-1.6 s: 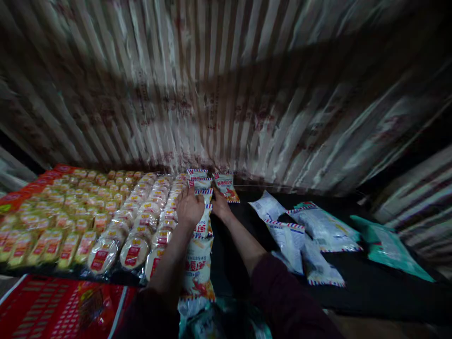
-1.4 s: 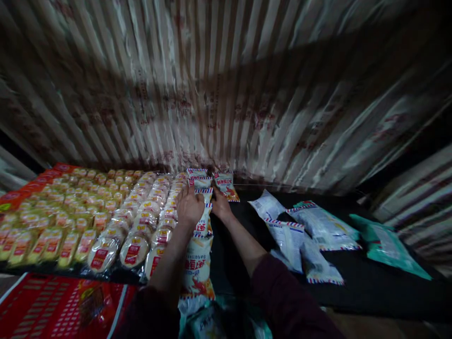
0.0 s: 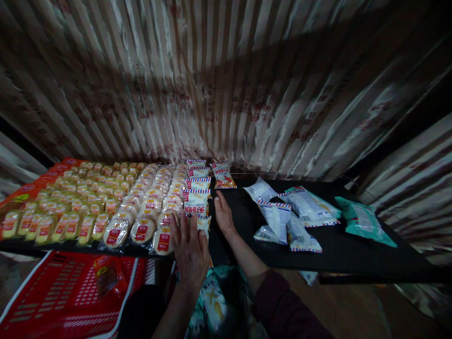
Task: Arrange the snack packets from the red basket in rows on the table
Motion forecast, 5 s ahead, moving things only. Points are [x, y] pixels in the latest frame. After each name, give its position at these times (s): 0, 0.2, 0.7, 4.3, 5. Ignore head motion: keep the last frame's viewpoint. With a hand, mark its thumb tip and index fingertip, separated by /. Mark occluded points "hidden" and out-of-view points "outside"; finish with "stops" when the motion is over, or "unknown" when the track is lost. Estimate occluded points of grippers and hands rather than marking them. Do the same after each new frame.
left hand: [199, 232]/[196, 213] [200, 232]/[195, 214] [200, 230]/[195, 212] [243, 249]/[237, 231] [216, 303]/[219, 291]
right hand: [217, 198]/[216, 192] [215, 197]/[211, 191] [216, 197]/[209, 192] [238, 241]/[229, 226] [230, 308]/[221, 287]

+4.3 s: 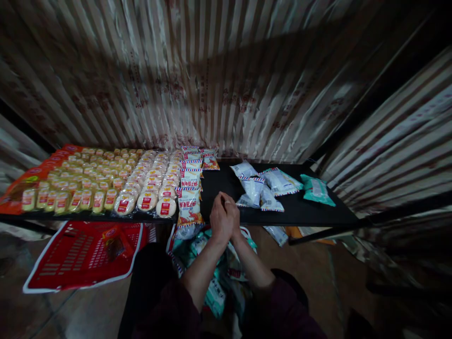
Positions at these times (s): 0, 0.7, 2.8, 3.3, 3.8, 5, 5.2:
white and orange snack packet with striped edges: hidden hidden [214, 255] [217, 250] [215, 249] [223, 256] [224, 258]
left hand: [228, 209]/[224, 198] [208, 247]/[210, 241] [217, 276]/[222, 274] [206, 271]/[214, 265] [200, 263]/[197, 241] [215, 262]/[214, 259] [218, 266]/[217, 268]
right hand: [224, 205]/[218, 195] [217, 249]/[212, 238] [219, 243]/[221, 236] [227, 239]/[229, 239] unknown

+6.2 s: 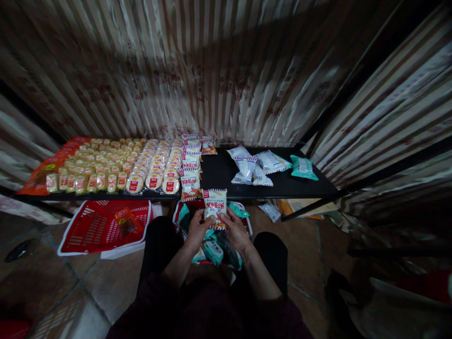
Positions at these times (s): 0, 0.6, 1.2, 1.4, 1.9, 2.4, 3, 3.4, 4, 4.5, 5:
white and orange snack packet with striped edges: [215, 207] [212, 207] [215, 207] [214, 208] [214, 207] [214, 205] [218, 207] [221, 201] [225, 204] stops
left hand: [215, 216]/[209, 211] [213, 212]/[210, 211] [210, 208]/[210, 210] [209, 209]/[209, 210] [209, 209]/[210, 211] [211, 210]/[208, 210] [210, 212]/[212, 210] [215, 214]/[218, 207] [210, 213]/[210, 206] stops
right hand: [220, 215]/[221, 206] [220, 215]/[220, 206] [222, 216]/[220, 206] [222, 216]/[220, 206] [223, 215]/[222, 205] [224, 213]/[226, 205] [230, 211]/[225, 205] [227, 214]/[228, 202] unknown

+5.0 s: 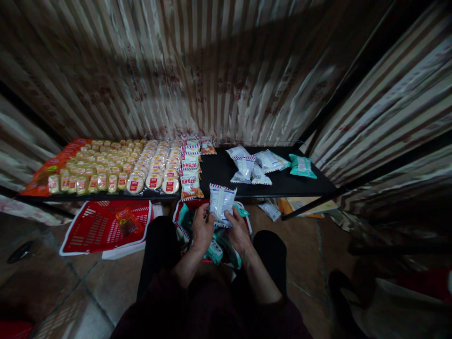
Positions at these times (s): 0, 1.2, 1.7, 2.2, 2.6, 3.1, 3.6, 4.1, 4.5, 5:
white and orange snack packet with striped edges: [222, 204] [215, 202] [215, 199] [219, 193] [221, 183] [219, 169] [218, 157] [214, 153] [214, 151] [211, 150]
left hand: [211, 214]/[209, 205] [217, 211]/[212, 202] [211, 204]/[210, 201] [214, 197]/[212, 197] [213, 190]/[211, 186] [215, 180]/[210, 171] [217, 168]/[214, 163] [216, 161]/[213, 158] [215, 159]/[213, 156] [213, 158]/[212, 155]
right hand: [225, 211]/[225, 205] [225, 211]/[223, 201] [227, 207]/[224, 203] [229, 200]/[228, 196] [229, 190]/[228, 188] [227, 175]/[225, 173] [225, 164]/[224, 162] [222, 159]/[220, 157] [221, 156]/[219, 155] [218, 155]/[217, 154]

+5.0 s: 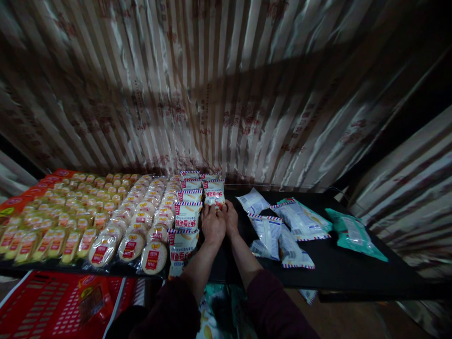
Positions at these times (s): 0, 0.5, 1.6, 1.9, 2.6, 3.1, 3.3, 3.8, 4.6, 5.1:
white and orange snack packet with striped edges: hidden hidden hidden hidden hidden [241, 337] outside outside outside outside
left hand: [217, 211]/[215, 205] [217, 209]/[215, 204] [220, 214]/[216, 207] [223, 227]/[225, 219] [234, 308]/[237, 299] outside outside outside outside/[202, 335] [206, 317]/[207, 318]
right hand: [224, 204]/[222, 200] [222, 206]/[225, 196] [222, 211]/[221, 200] [223, 224]/[219, 213] [238, 305]/[227, 285] outside/[250, 329] outside/[251, 328] outside/[256, 322] outside/[253, 332] outside

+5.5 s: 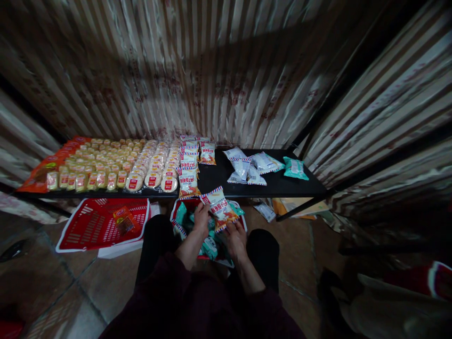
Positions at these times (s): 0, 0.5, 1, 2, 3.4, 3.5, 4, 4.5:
white and orange snack packet with striped edges: [220, 208] [216, 210] [220, 208] [219, 205] [215, 203] [216, 202] [215, 200] [222, 202]
right hand: [227, 221]/[228, 220] [227, 215]/[225, 214] [227, 214]/[226, 209] [227, 216]/[223, 209] [219, 215]/[221, 202] [218, 215]/[221, 201] [212, 219]/[218, 201] [220, 213]/[227, 201]

